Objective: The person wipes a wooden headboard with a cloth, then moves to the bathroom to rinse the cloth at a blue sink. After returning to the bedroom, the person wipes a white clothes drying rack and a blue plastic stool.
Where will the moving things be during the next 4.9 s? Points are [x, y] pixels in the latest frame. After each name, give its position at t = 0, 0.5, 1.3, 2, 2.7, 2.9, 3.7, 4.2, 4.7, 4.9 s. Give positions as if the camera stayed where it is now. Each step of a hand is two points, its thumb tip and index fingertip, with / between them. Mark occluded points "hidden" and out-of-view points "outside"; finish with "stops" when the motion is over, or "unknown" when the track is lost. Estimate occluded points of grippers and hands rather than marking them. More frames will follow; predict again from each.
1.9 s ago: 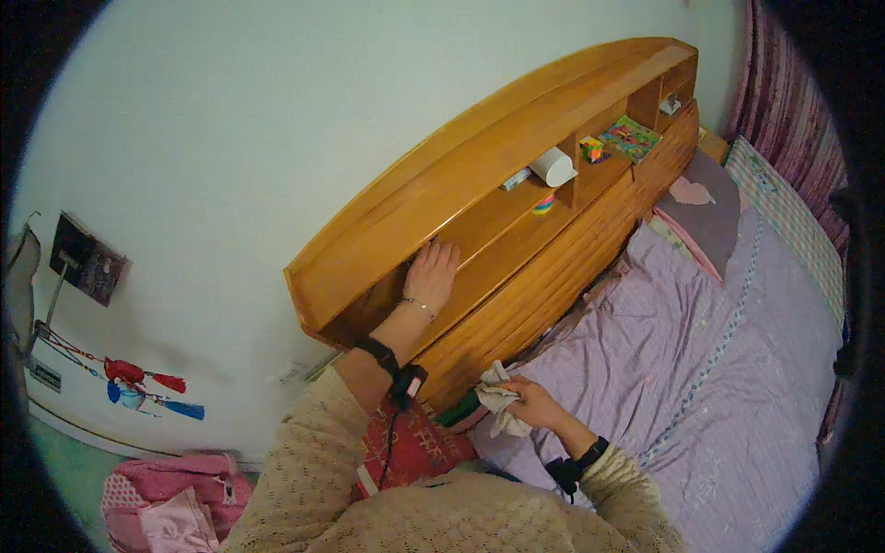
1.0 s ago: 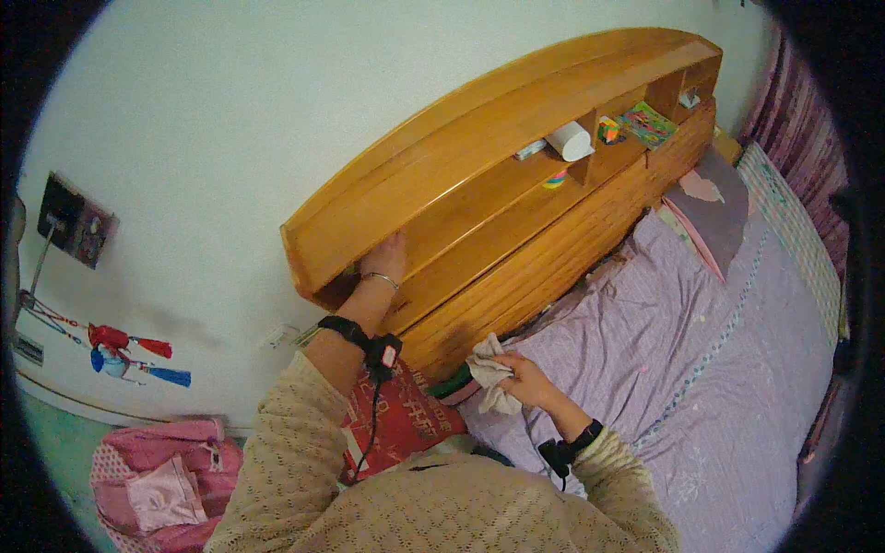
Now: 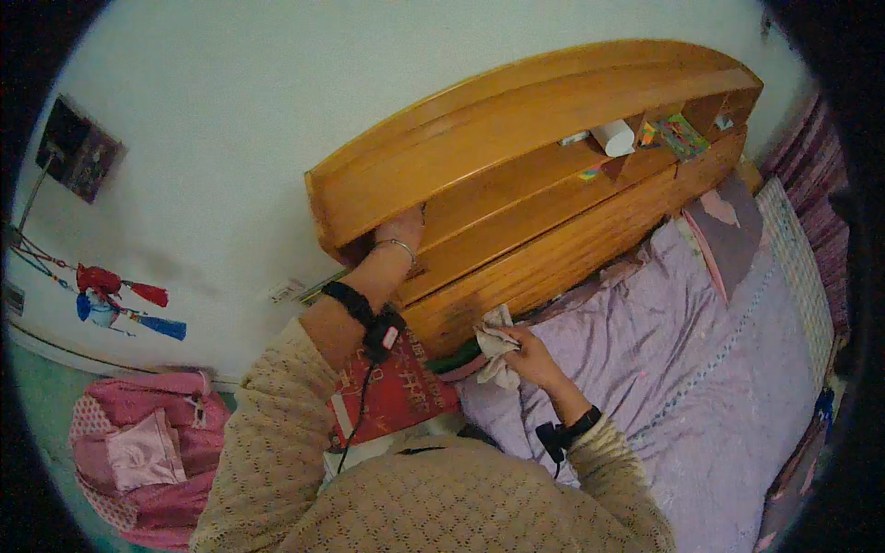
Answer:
pale cleaning cloth: [496, 346] [504, 361] [511, 348] [497, 233] [392, 304] [416, 279] [501, 380] [485, 357] [376, 408] [334, 439]
left hand: [414, 210]/[410, 196] [423, 319]/[441, 301] [435, 232]/[427, 222] [424, 352]/[428, 341] [398, 368]/[399, 358] [397, 365]/[397, 354] [434, 252]/[428, 247] [446, 359]/[453, 347] [342, 474]/[337, 463] [339, 519]/[333, 511]
right hand: [505, 354]/[497, 330] [509, 368]/[506, 343] [513, 354]/[512, 330] [469, 237]/[469, 231] [400, 334]/[396, 323] [421, 301]/[418, 286] [511, 390]/[501, 365] [490, 351]/[483, 345] [374, 401]/[372, 393] [331, 425]/[328, 430]

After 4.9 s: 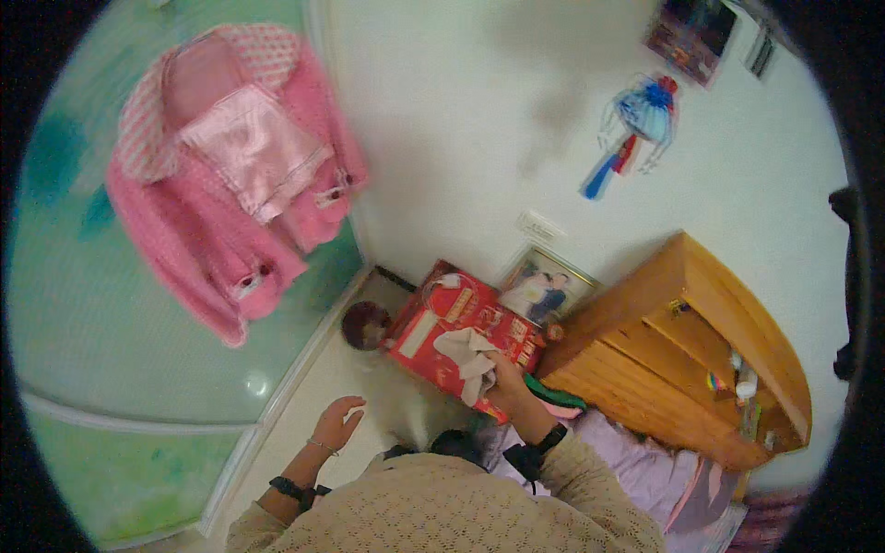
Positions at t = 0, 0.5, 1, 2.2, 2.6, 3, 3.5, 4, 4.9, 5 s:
pale cleaning cloth: [467, 361] [347, 328] [231, 420] [133, 521] outside [117, 545] hidden hidden hidden hidden
left hand: [362, 415]/[364, 403] [303, 450]/[299, 439] outside outside unknown
right hand: [483, 351]/[471, 349] [346, 325]/[330, 327] [215, 404]/[209, 414] [125, 518]/[130, 523] [124, 552]/outside [111, 540]/[115, 547] unknown

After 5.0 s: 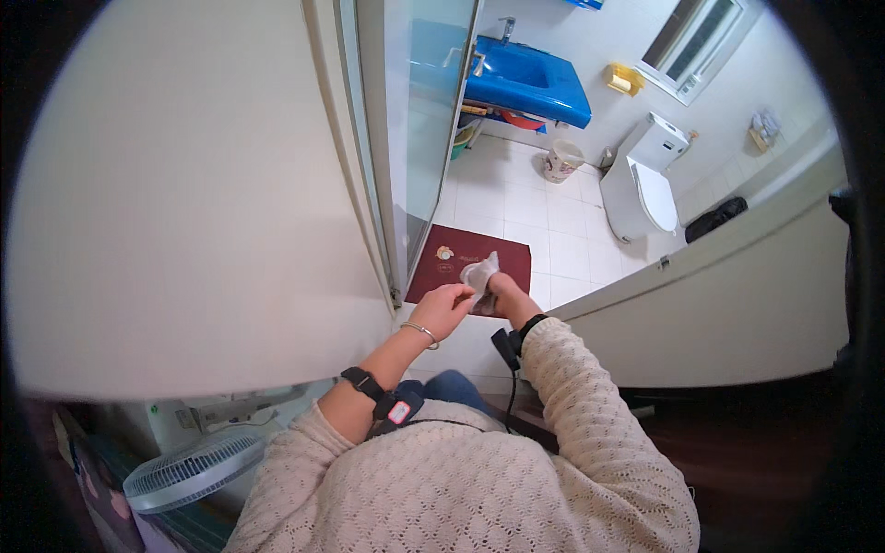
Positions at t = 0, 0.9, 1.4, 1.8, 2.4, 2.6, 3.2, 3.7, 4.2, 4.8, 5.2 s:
pale cleaning cloth: [480, 278] [591, 198] [613, 187] [593, 158] [594, 131] [587, 105] [511, 64] [490, 64] [486, 65] stops
left hand: [470, 303]/[469, 294] [533, 170]/[529, 170] [544, 146]/[543, 147] [520, 135]/[519, 136] [537, 110]/[535, 112] [530, 92]/[528, 93] [490, 44]/[486, 44] [485, 21]/[478, 21] [488, 70]/[479, 67] [477, 64]/[477, 66] [481, 51]/[481, 53]
right hand: [474, 268]/[468, 276] [595, 189]/[584, 185] [614, 181]/[609, 174] [594, 150]/[591, 148] [601, 126]/[592, 127] [596, 101]/[585, 101] [515, 56]/[508, 62] [491, 54]/[485, 61] stops

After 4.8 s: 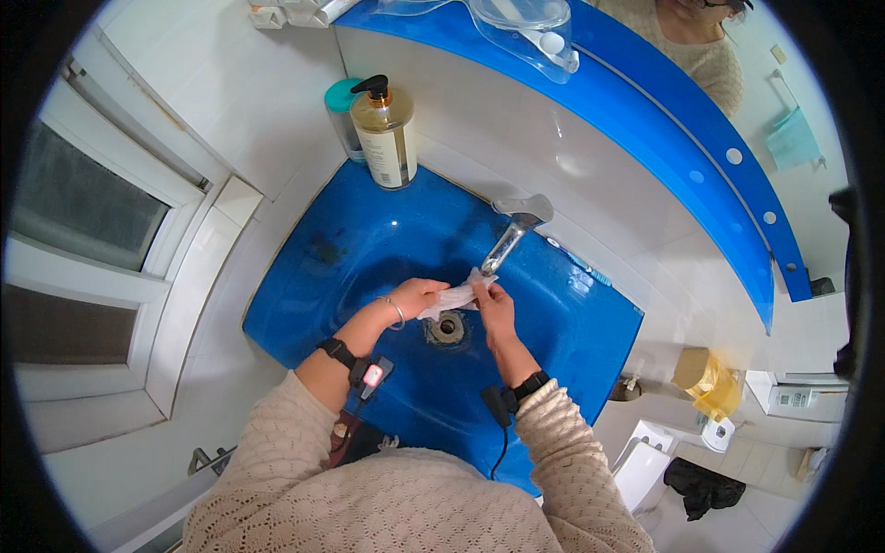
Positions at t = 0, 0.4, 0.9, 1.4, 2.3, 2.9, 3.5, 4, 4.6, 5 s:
pale cleaning cloth: [458, 294] [453, 291] [468, 300] [460, 302] [468, 300] [457, 283] [454, 311] [500, 315] [432, 275] [490, 305]
left hand: [439, 295]/[448, 285] [459, 271]/[464, 268] [463, 321]/[458, 277] [474, 328]/[468, 303] [474, 282]/[466, 286] [454, 275]/[458, 269] [461, 299]/[450, 286] [466, 328]/[458, 312] [406, 281]/[400, 269] [481, 329]/[471, 270]
right hand: [475, 280]/[472, 286] [479, 278]/[468, 285] [484, 294]/[471, 286] [477, 280]/[456, 279] [452, 312]/[465, 293] [462, 291]/[465, 276] [485, 302]/[494, 288] [545, 292]/[521, 290] [477, 261]/[466, 265] [522, 298]/[500, 287]

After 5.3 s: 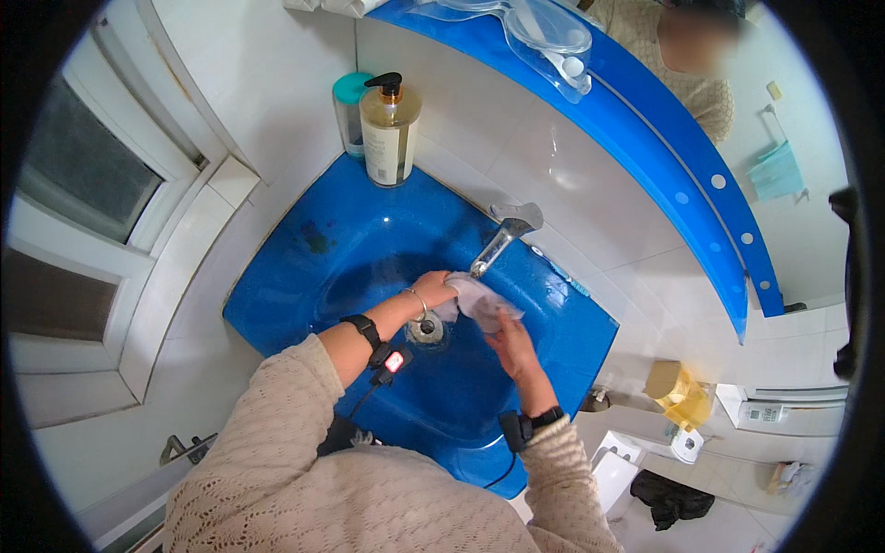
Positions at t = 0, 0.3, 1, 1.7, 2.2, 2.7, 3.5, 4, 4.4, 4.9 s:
pale cleaning cloth: [478, 301] [448, 317] [445, 306] [442, 295] [446, 285] [439, 296] [447, 307] [483, 327] [433, 291] [447, 305]
left hand: [459, 294]/[456, 283] [440, 350]/[461, 313] [479, 286]/[465, 286] [428, 308]/[427, 283] [448, 297]/[443, 272] [433, 283]/[428, 276] [463, 331]/[465, 328] [447, 327]/[444, 323] [396, 265]/[394, 261] [441, 333]/[440, 270]
right hand: [504, 306]/[495, 304] [461, 278]/[434, 285] [436, 309]/[440, 300] [457, 277]/[448, 272] [467, 279]/[454, 274] [466, 283]/[464, 282] [465, 293]/[461, 286] [513, 310]/[502, 288] [486, 287]/[481, 275] [487, 299]/[478, 284]

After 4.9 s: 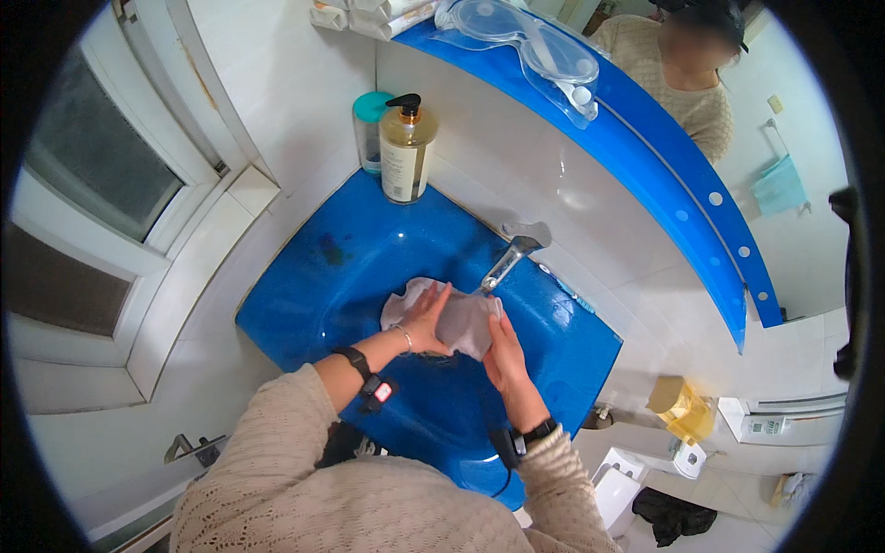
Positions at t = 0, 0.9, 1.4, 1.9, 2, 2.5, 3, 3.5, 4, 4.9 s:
pale cleaning cloth: [456, 318] [440, 315] [469, 310] [454, 303] [445, 307] [448, 303] [455, 313] [496, 336] [439, 317] [469, 311]
left hand: [449, 346]/[450, 284] [449, 305]/[444, 291] [482, 307]/[472, 308] [431, 316]/[431, 307] [430, 332]/[430, 319] [447, 286]/[447, 289] [460, 302]/[462, 292] [442, 333]/[432, 323] [424, 297]/[426, 292] [458, 316]/[458, 297]
right hand: [495, 312]/[487, 298] [454, 303]/[438, 307] [442, 330]/[446, 320] [473, 297]/[463, 293] [474, 293]/[462, 287] [478, 297]/[469, 290] [461, 315]/[465, 307] [555, 318]/[539, 312] [473, 291]/[465, 288] [509, 327]/[506, 328]

